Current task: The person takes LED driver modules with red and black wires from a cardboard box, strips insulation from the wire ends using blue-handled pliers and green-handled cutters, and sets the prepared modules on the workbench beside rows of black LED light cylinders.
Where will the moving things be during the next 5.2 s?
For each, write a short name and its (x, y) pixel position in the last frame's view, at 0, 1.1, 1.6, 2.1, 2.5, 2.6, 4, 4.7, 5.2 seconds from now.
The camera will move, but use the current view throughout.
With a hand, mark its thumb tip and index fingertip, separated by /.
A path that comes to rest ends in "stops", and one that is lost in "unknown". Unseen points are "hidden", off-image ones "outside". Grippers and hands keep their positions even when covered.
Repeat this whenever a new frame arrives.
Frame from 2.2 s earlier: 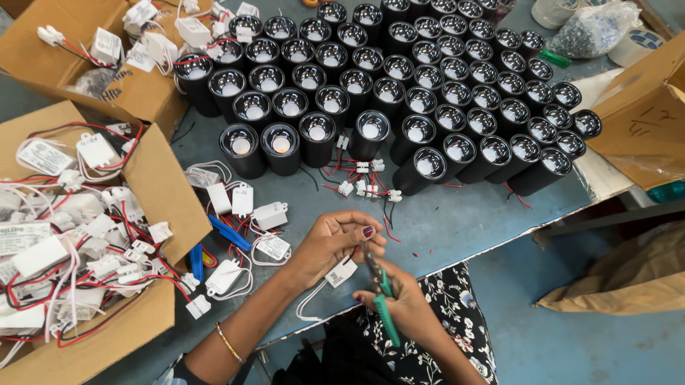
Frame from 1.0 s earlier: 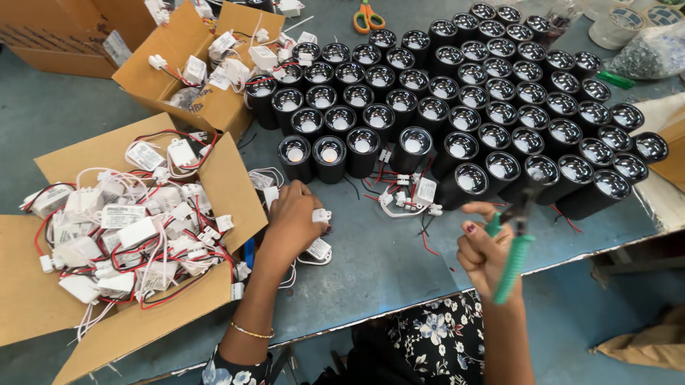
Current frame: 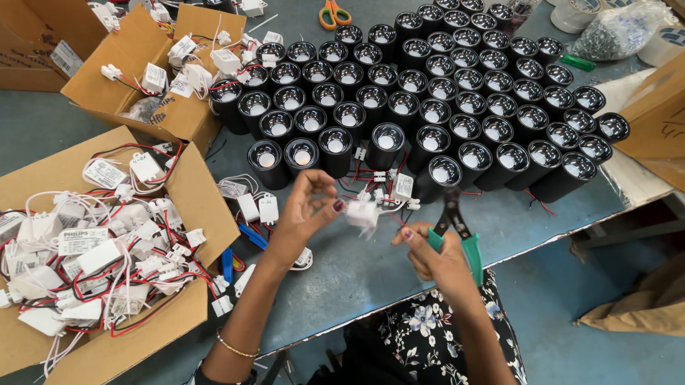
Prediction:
green-handled wire cutters: (455, 230) (431, 245) (418, 274) (417, 270) (415, 272) (415, 272) (408, 282) (424, 283) (406, 279)
white LED driver module with wires: (362, 214) (360, 252) (363, 244) (364, 245) (364, 245) (364, 245) (376, 260) (363, 247) (366, 246)
left hand: (344, 209)/(337, 182) (365, 227)/(368, 229) (372, 223)/(385, 217) (374, 227)/(387, 221) (374, 227)/(387, 221) (374, 227)/(387, 220) (373, 238)/(381, 241) (375, 230)/(375, 223) (373, 229)/(378, 224)
right hand: (407, 235)/(396, 248) (420, 241)/(415, 223) (405, 309)/(389, 251) (409, 285)/(384, 248) (422, 271)/(387, 244) (427, 274)/(388, 245) (418, 293)/(392, 275) (407, 326)/(414, 243) (387, 322)/(396, 247)

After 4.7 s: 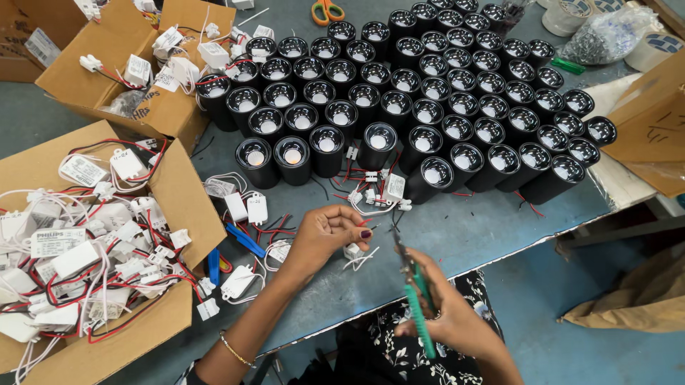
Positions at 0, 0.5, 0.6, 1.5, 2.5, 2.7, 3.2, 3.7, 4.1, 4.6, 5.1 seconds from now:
green-handled wire cutters: (413, 287) (395, 283) (395, 281) (401, 279) (400, 275) (401, 279) (403, 291) stops
white LED driver module with wires: (352, 250) (355, 249) (356, 249) (353, 251) (353, 255) (353, 258) (350, 267) (353, 279) (336, 275) (342, 268) (335, 278)
left hand: (364, 233)/(364, 226) (363, 232)/(367, 227) (362, 232)/(367, 227) (362, 236)/(367, 232) (364, 237)/(370, 233) (364, 239)/(369, 238) (367, 246)/(375, 250) (364, 250)/(372, 258) (365, 245)/(373, 251) stops
right hand: (395, 330)/(403, 246) (375, 327)/(385, 250) (375, 325)/(387, 250) (393, 303)/(375, 251) (395, 302)/(379, 254) (390, 300)/(383, 252) (409, 287)/(376, 266) (397, 312)/(377, 264) (386, 286)/(377, 255) (396, 311)/(381, 258) (431, 281)/(370, 263)

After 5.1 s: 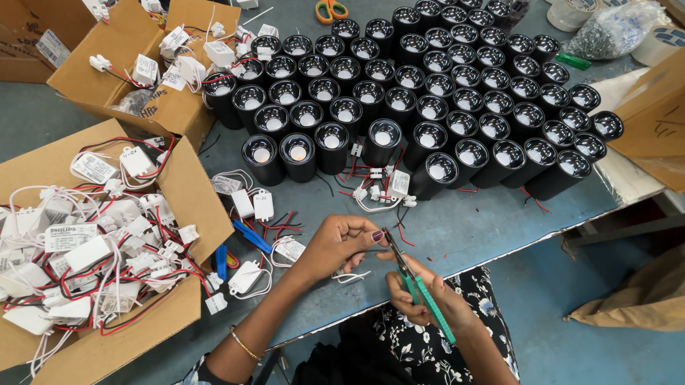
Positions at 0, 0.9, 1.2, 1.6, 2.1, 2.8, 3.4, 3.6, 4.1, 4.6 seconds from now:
white LED driver module with wires: (345, 269) (345, 269) (347, 267) (350, 257) (365, 255) (350, 257) (352, 254) (349, 254) (347, 257) (346, 259)
left hand: (377, 234)/(383, 244) (378, 236)/(382, 243) (378, 237)/(381, 241) (377, 235)/(381, 239) (377, 237)/(383, 242) (374, 230)/(380, 237) (369, 224)/(377, 236) stops
right hand: (441, 271)/(379, 255) (421, 274)/(380, 252) (402, 305)/(382, 260) (403, 295)/(394, 278) (424, 287)/(408, 276) (407, 299)/(393, 251) (400, 299)/(388, 246) (398, 296)/(394, 242) (409, 266)/(383, 249) (405, 287)/(386, 249)

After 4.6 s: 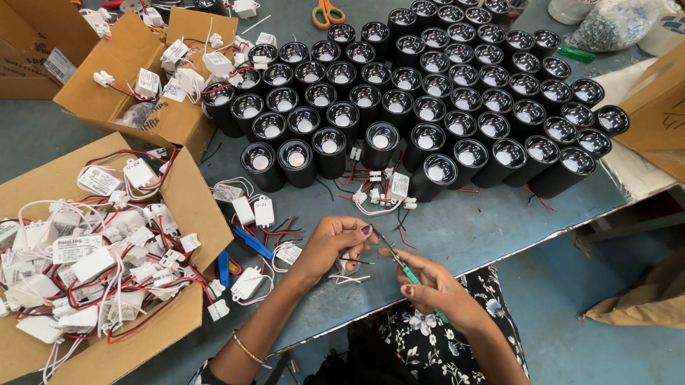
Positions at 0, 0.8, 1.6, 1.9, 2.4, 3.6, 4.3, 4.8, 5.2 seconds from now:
green-handled wire cutters: (407, 272) (433, 242) (445, 226) (457, 233) (468, 233) (463, 241) (459, 239) (438, 280) (401, 277)
white LED driver module with wires: (347, 263) (339, 269) (340, 234) (367, 178) (362, 181) stops
white LED driver module with wires: (289, 253) (289, 253) (289, 253) (289, 253) (289, 253) (347, 268) (320, 257) (376, 253) (384, 253)
left hand: (366, 229)/(374, 242) (359, 231)/(370, 238) (363, 205)/(373, 204) (398, 154)/(394, 124) (321, 285)/(316, 267) (350, 308)/(368, 300) (366, 258)/(366, 255) (376, 235)/(377, 234) (366, 236)/(373, 233)
right hand: (404, 291)/(385, 252) (422, 276)/(401, 237) (439, 231)/(445, 209) (451, 234)/(456, 214) (463, 236)/(465, 218) (459, 242)/(461, 225) (454, 243)/(455, 225) (421, 291)/(416, 254) (391, 318)/(376, 262)

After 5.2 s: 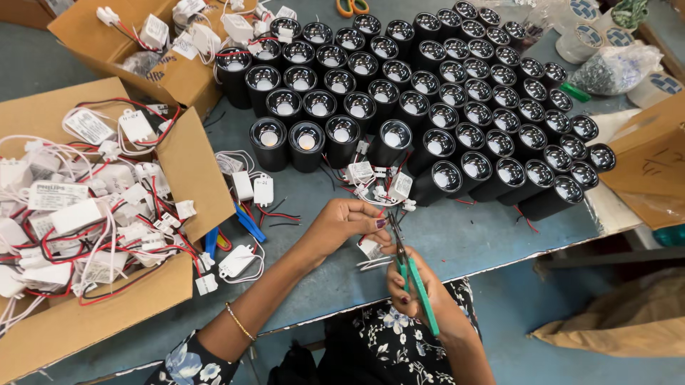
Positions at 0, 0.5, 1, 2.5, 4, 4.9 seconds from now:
green-handled wire cutters: (408, 267) (404, 271) (405, 271) (417, 285) stops
white LED driver module with wires: (371, 247) (355, 249) (357, 248) (368, 250) (363, 252) (367, 261)
left hand: (376, 223)/(382, 221) (370, 225)/(373, 227) (373, 225)/(375, 227) (380, 227)/(383, 224) (383, 233)/(389, 232) (384, 235)/(393, 240)
right hand: (395, 306)/(383, 250) (405, 276)/(378, 255) (397, 294)/(385, 259) (396, 327)/(406, 244) (401, 301)/(404, 252) (422, 288)/(398, 264)

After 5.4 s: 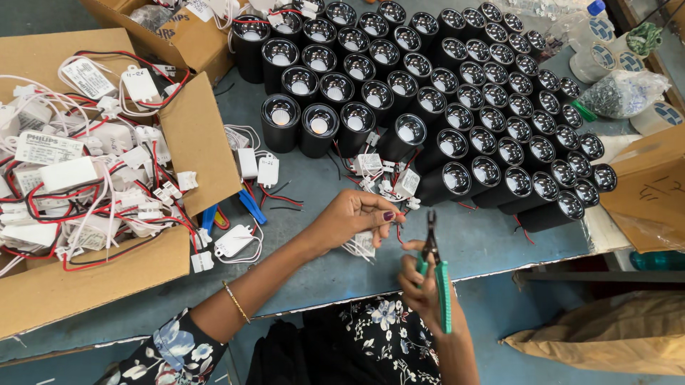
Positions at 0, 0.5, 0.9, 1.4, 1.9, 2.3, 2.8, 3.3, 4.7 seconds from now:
green-handled wire cutters: (435, 265) (419, 268) (412, 272) (413, 274) (418, 283) (436, 274) (420, 289) (412, 282) (415, 283)
white LED driver module with wires: (363, 243) (372, 242) (372, 241) (372, 243) (379, 262) (382, 263) (373, 245) (370, 243) (369, 253)
left hand: (390, 217)/(400, 220) (390, 215)/(397, 215) (391, 217)/(397, 215) (390, 219)/(396, 217) (392, 232)/(400, 241) (390, 233)/(401, 236) (390, 223)/(393, 219) (390, 231)/(394, 228) (392, 229)/(400, 237)
right hand: (434, 266)/(409, 248) (422, 300)/(387, 247) (397, 279)/(384, 250) (405, 286)/(389, 250) (425, 274)/(395, 267) (426, 285)/(417, 267) (392, 320)/(408, 251) (387, 310)/(404, 252) (425, 280)/(400, 264)

